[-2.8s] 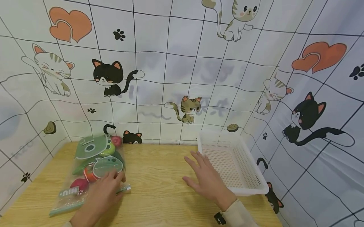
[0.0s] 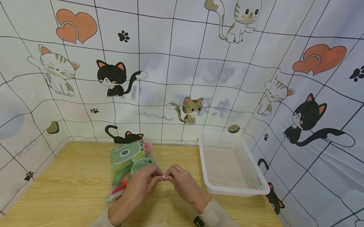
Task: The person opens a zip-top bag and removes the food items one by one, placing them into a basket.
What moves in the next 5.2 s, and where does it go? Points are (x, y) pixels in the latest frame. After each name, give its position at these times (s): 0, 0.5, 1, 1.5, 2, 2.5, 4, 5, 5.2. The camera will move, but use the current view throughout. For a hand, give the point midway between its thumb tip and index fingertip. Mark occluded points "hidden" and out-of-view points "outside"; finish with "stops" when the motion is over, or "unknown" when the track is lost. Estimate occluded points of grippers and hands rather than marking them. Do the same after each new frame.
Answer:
clear zip-top bag with green cartoon print: (132, 165) (135, 163) (140, 163) (142, 166) (143, 165) (144, 165) stops
round orange fruit: hidden hidden (153, 179) (156, 176) (158, 174) (160, 174) (161, 178) stops
orange persimmon with green leaf top: (126, 180) (132, 181) (137, 182) (142, 182) (145, 181) (146, 180) hidden (147, 179) (147, 179)
small dark red fruit: (118, 192) (123, 191) (128, 191) (133, 190) (133, 186) (133, 185) hidden hidden hidden
left hand: (165, 179) (157, 176) (147, 178) (138, 181) (125, 182) (121, 187) (152, 182) (151, 176) (153, 176)
right hand: (168, 177) (170, 175) (174, 172) (178, 170) (182, 166) (184, 166) (183, 169) (164, 190) (166, 191)

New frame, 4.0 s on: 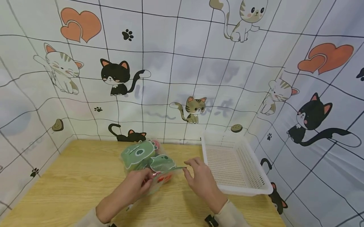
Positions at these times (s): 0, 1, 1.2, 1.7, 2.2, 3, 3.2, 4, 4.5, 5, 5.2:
round orange fruit: (165, 178) (165, 178) (165, 178) (164, 175) (164, 172) (163, 180) (164, 183) (173, 171) (199, 154) (218, 142) (222, 141)
left hand: (155, 181) (154, 175) (156, 174) (153, 171) (153, 165) (159, 162) (158, 166) (150, 170) (148, 171) stops
right hand: (185, 168) (167, 189) (169, 189) (168, 185) (166, 173) (165, 182) (166, 185) (176, 174) (200, 155) (219, 143) (224, 141)

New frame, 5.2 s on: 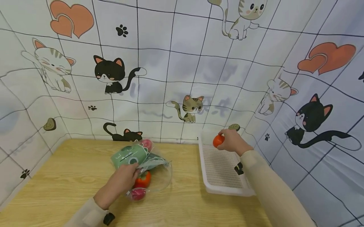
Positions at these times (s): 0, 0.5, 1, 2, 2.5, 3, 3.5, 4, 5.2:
round orange fruit: (219, 141) (223, 148) (224, 155) stops
orange persimmon with green leaf top: (143, 179) (143, 179) (143, 179) (143, 179) (143, 179) (143, 179) (143, 182) (147, 181) (153, 182)
right hand: (221, 141) (225, 147) (227, 150) (195, 150) (166, 168) (151, 178) stops

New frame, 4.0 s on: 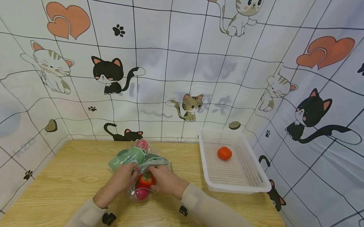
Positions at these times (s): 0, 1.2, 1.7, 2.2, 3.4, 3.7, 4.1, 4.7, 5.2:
orange persimmon with green leaf top: (147, 180) (151, 180) (154, 179) (157, 179) (170, 169) (179, 162) (193, 147) (208, 140) (209, 141)
right hand: (150, 179) (151, 178) (156, 179) (158, 179) (171, 170) (178, 163) (192, 149) (209, 141) (212, 141)

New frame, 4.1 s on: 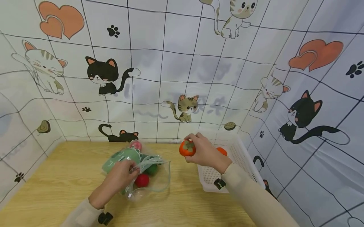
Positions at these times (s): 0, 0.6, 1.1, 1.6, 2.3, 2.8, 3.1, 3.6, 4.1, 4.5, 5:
orange persimmon with green leaf top: (188, 148) (203, 140) (205, 141) (204, 145) stops
small dark red fruit: (142, 180) (142, 180) (142, 180) (142, 180) (142, 180) (142, 180) (142, 180) (142, 180) (142, 180) (142, 180) (153, 171)
right hand: (187, 150) (204, 141) (207, 142) (207, 147) (205, 144) (203, 141) (198, 141) (178, 155) (156, 176) (150, 180) (148, 181)

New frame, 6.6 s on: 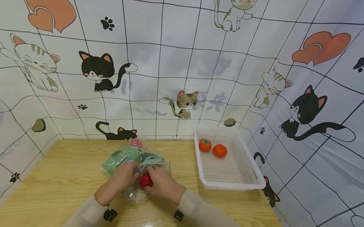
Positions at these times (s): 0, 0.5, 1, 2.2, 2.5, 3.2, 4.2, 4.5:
small dark red fruit: (146, 181) (149, 181) (150, 180) (183, 150) (195, 141) (215, 138) (225, 140) (225, 143)
right hand: (147, 181) (150, 182) (150, 178) (181, 149) (194, 140) (215, 140) (227, 141) (226, 140)

